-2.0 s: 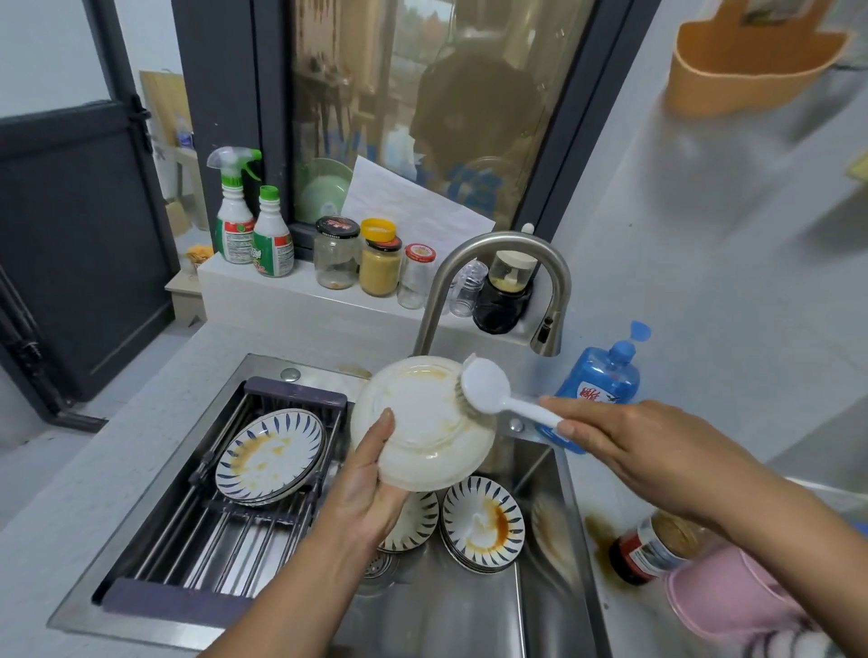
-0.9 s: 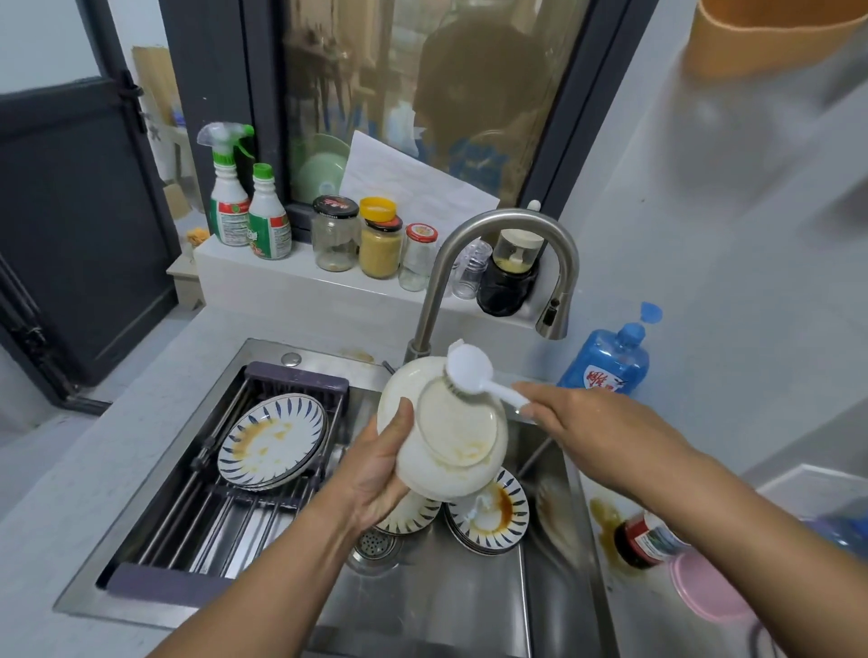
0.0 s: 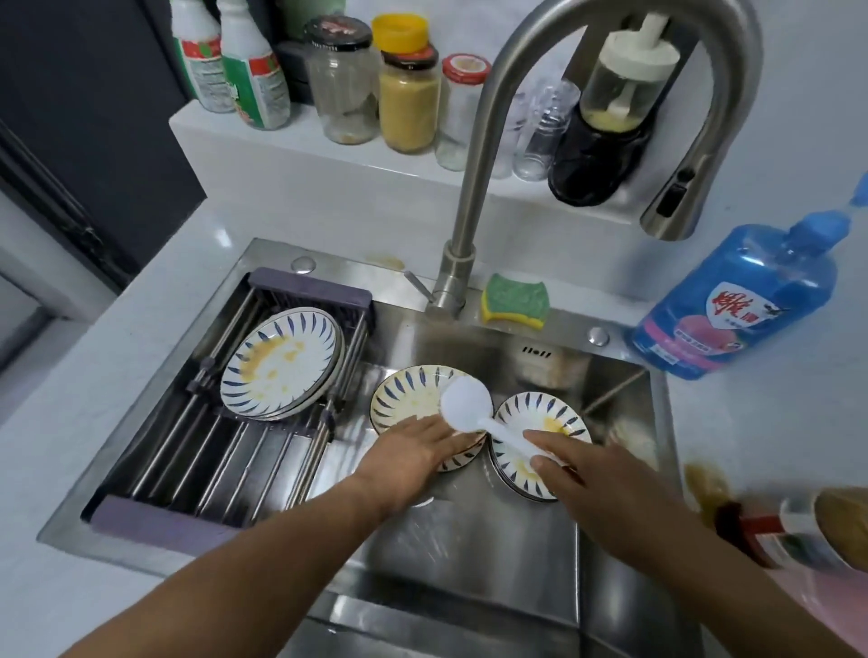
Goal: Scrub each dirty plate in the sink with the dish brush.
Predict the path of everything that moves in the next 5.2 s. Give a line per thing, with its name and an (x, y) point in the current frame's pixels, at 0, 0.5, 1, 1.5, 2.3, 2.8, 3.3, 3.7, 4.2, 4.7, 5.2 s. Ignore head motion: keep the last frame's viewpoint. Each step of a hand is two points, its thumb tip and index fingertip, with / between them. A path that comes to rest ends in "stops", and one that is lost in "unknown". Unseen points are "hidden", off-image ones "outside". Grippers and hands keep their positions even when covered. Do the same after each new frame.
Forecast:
white dish brush: (505, 434) (490, 450) (493, 454) (532, 438) (581, 453) (588, 480) (503, 439) (569, 396) (587, 417) (501, 476) (539, 510)
white plate with blue-striped rim: (541, 441) (541, 441) (541, 441) (541, 441) (539, 445) (523, 426) (494, 398) (478, 378) (487, 377) (523, 399) (500, 365)
left hand: (435, 492)/(473, 438) (421, 474)/(446, 463) (416, 464)/(457, 443) (489, 450)/(477, 447) (513, 461)/(515, 471) (489, 465)/(504, 431) (449, 475)/(483, 418) (440, 478)/(457, 393) (453, 484)/(463, 395) (484, 524)/(515, 448) (424, 378)/(478, 389)
right hand: (533, 454)/(516, 423) (512, 459)/(495, 444) (506, 462)/(492, 455) (535, 454)/(526, 453) (576, 474)/(573, 486) (620, 496)/(599, 482) (529, 448)/(509, 416) (600, 412)/(567, 403) (616, 438)/(591, 407) (544, 492)/(509, 442) (571, 529)/(537, 503)

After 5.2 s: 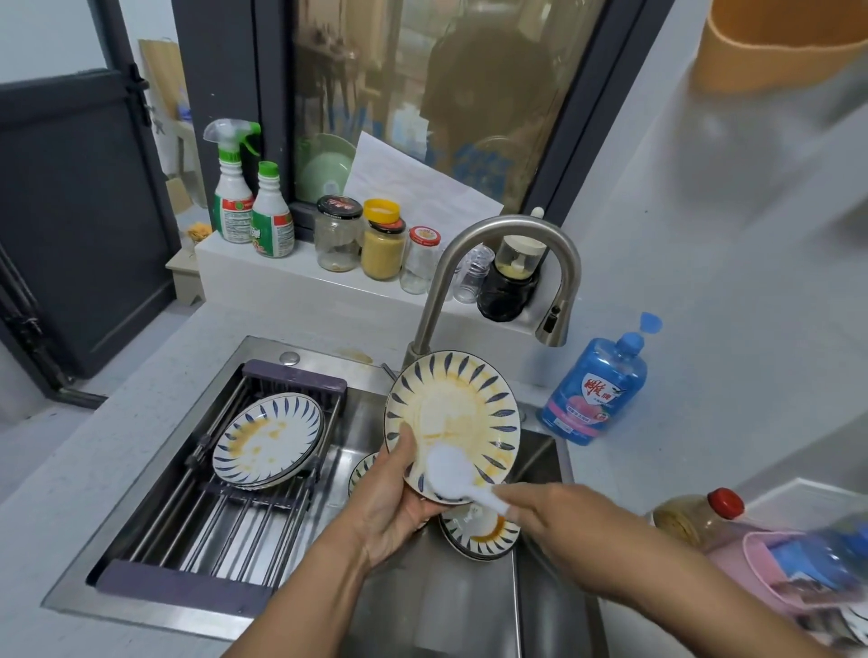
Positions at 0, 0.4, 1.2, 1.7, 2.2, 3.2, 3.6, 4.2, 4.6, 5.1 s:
white dish brush: (487, 499) (523, 434) (468, 491) (438, 439) (450, 451) (534, 401) (505, 388) (474, 462) (510, 396) (498, 409)
white plate with blue-striped rim: (453, 426) (455, 438) (436, 418) (453, 433) (447, 432) (418, 411) (452, 446) (439, 448) (444, 447) (424, 438)
left hand: (411, 426)/(443, 437) (438, 479)/(441, 445) (386, 414)/(431, 426) (447, 489)/(454, 459) (409, 428)/(440, 437) (381, 419)/(404, 422) (416, 448)/(399, 440) (441, 460)/(443, 429) (447, 493)/(436, 435) (433, 479)/(433, 420)
right hand: (505, 505)/(485, 498) (551, 458)/(528, 425) (489, 496)/(475, 488) (458, 444)/(442, 421) (474, 463)/(456, 435) (510, 421)/(515, 420) (502, 438)/(494, 423) (476, 499)/(466, 443) (530, 395)/(510, 386) (519, 406)/(504, 399)

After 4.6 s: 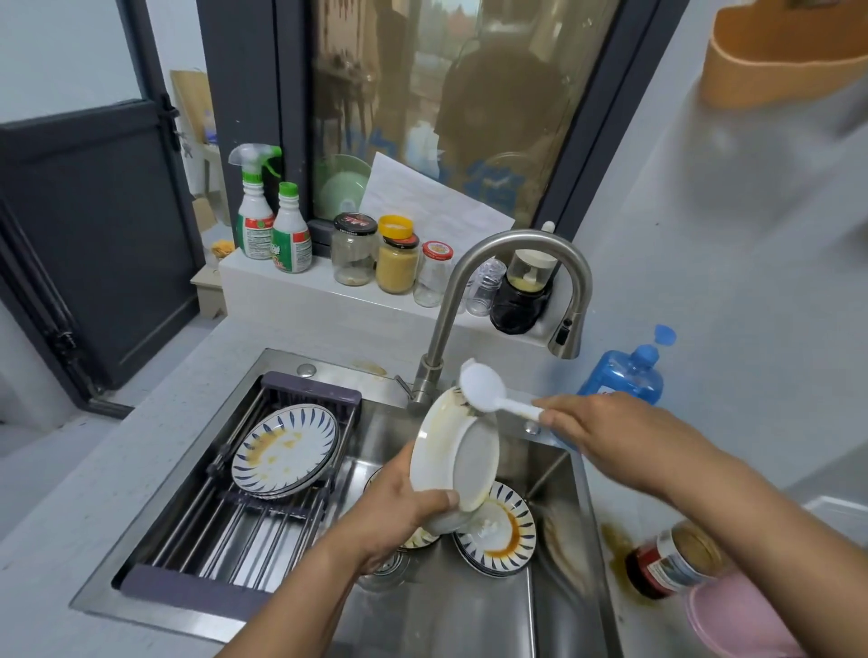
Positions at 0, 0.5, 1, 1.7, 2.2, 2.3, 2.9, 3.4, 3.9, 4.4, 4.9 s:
white dish brush: (521, 408) (508, 420) (537, 391) (498, 380) (530, 383) (494, 402) (523, 385) (528, 348) (488, 374) (508, 395) (502, 383)
white plate with blue-striped rim: (456, 459) (437, 449) (439, 429) (441, 449) (436, 428) (440, 434) (425, 430) (452, 411) (430, 439) (438, 424) (436, 423)
left hand: (458, 504)/(448, 447) (445, 490)/(445, 432) (430, 482)/(429, 413) (441, 464)/(449, 421) (436, 450)/(421, 405) (445, 453)/(428, 408) (422, 458)/(407, 408) (432, 431)/(435, 386) (431, 446)/(432, 410) (442, 440)/(425, 403) (432, 446)/(419, 402)
right hand: (540, 407)/(521, 398) (529, 417)/(515, 410) (562, 394)/(543, 406) (499, 408)/(479, 353) (565, 393)/(535, 374) (529, 412)/(497, 388) (555, 386)/(528, 381) (494, 412)/(501, 352) (517, 384)/(485, 358) (535, 405)/(506, 380) (544, 390)/(511, 378)

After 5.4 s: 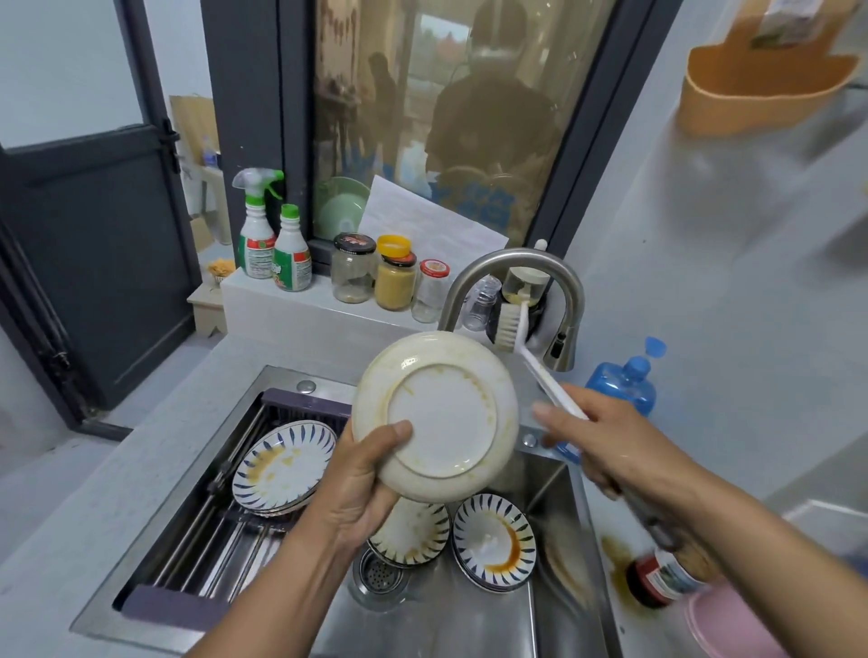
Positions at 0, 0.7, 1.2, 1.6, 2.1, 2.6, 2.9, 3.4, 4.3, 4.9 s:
white dish brush: (551, 387) (470, 422) (485, 410) (540, 416) (508, 433) (490, 461) (513, 399) (478, 433) (465, 527) (470, 529)
white plate with blue-striped rim: (435, 417) (428, 446) (430, 432) (406, 400) (421, 425) (425, 420) (434, 445) (455, 448) (400, 506) (400, 506)
left hand: (421, 433)/(416, 394) (432, 454)/(418, 413) (438, 462)/(440, 426) (392, 416)/(385, 378) (397, 397)/(402, 388) (401, 399)/(407, 391) (405, 433)/(418, 418) (455, 470)/(459, 448) (383, 552)/(427, 535) (402, 560)/(426, 540)
right hand: (535, 403)/(532, 397) (505, 438)/(468, 396) (515, 416)/(483, 394) (573, 415)/(540, 411) (525, 435)/(501, 420) (505, 460)/(477, 441) (535, 409)/(512, 394) (500, 444)/(493, 449) (480, 532)/(481, 549) (481, 537)/(483, 559)

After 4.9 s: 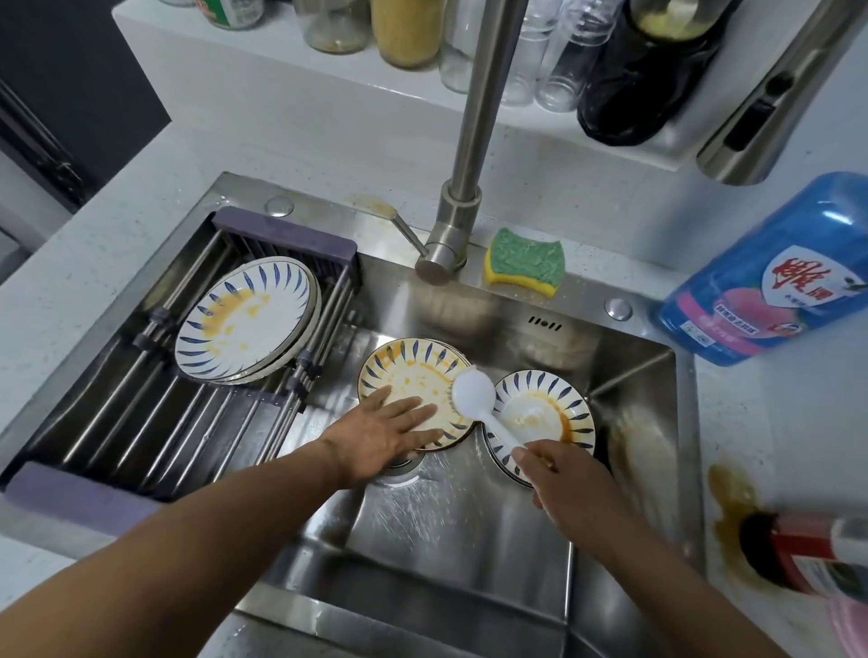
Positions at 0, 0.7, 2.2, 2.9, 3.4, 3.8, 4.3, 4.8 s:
white dish brush: (502, 433) (581, 437) (617, 411) (689, 446) (673, 457) (597, 366) (478, 532) (516, 547)
white plate with blue-striped rim: (538, 422) (535, 427) (465, 331) (502, 363) (491, 363) (513, 410) (492, 351) (462, 345)
left hand: (410, 447)/(445, 425) (508, 447)/(495, 464) (399, 445)/(437, 354) (434, 504)/(466, 401) (423, 481)/(443, 385) (431, 549)/(473, 453) (324, 326)/(467, 372) (318, 325)/(438, 354)
right hand: (517, 447)/(516, 476) (582, 452)/(570, 467) (659, 444)/(594, 375) (754, 521)/(687, 393) (734, 520)/(663, 408) (744, 475)/(624, 317) (513, 568)/(470, 485) (560, 573)/(505, 507)

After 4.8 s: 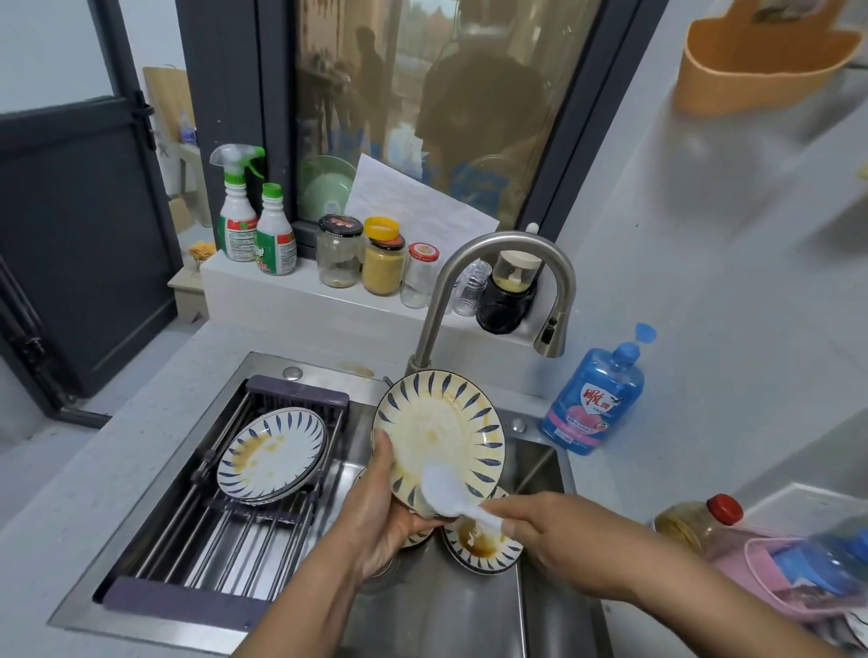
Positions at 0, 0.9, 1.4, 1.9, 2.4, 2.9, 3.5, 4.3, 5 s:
white dish brush: (481, 516) (511, 467) (513, 474) (533, 417) (505, 382) (468, 456) (465, 423) (529, 404) (455, 382)
white plate with blue-striped rim: (439, 442) (449, 435) (440, 428) (429, 423) (458, 433) (425, 433) (416, 444) (416, 432) (442, 456)
left hand: (384, 432)/(434, 443) (421, 435)/(436, 437) (405, 425)/(425, 431) (373, 420)/(412, 428) (405, 402)/(401, 421) (425, 439)/(430, 410) (424, 477)/(420, 420) (412, 480)/(410, 414) (436, 470)/(443, 419)
right hand: (499, 516)/(475, 504) (528, 477)/(508, 458) (539, 488)/(505, 468) (507, 435)/(516, 443) (504, 423)/(507, 414) (469, 488)/(463, 429) (489, 427)/(461, 399) (555, 405)/(529, 404) (460, 429)/(443, 364)

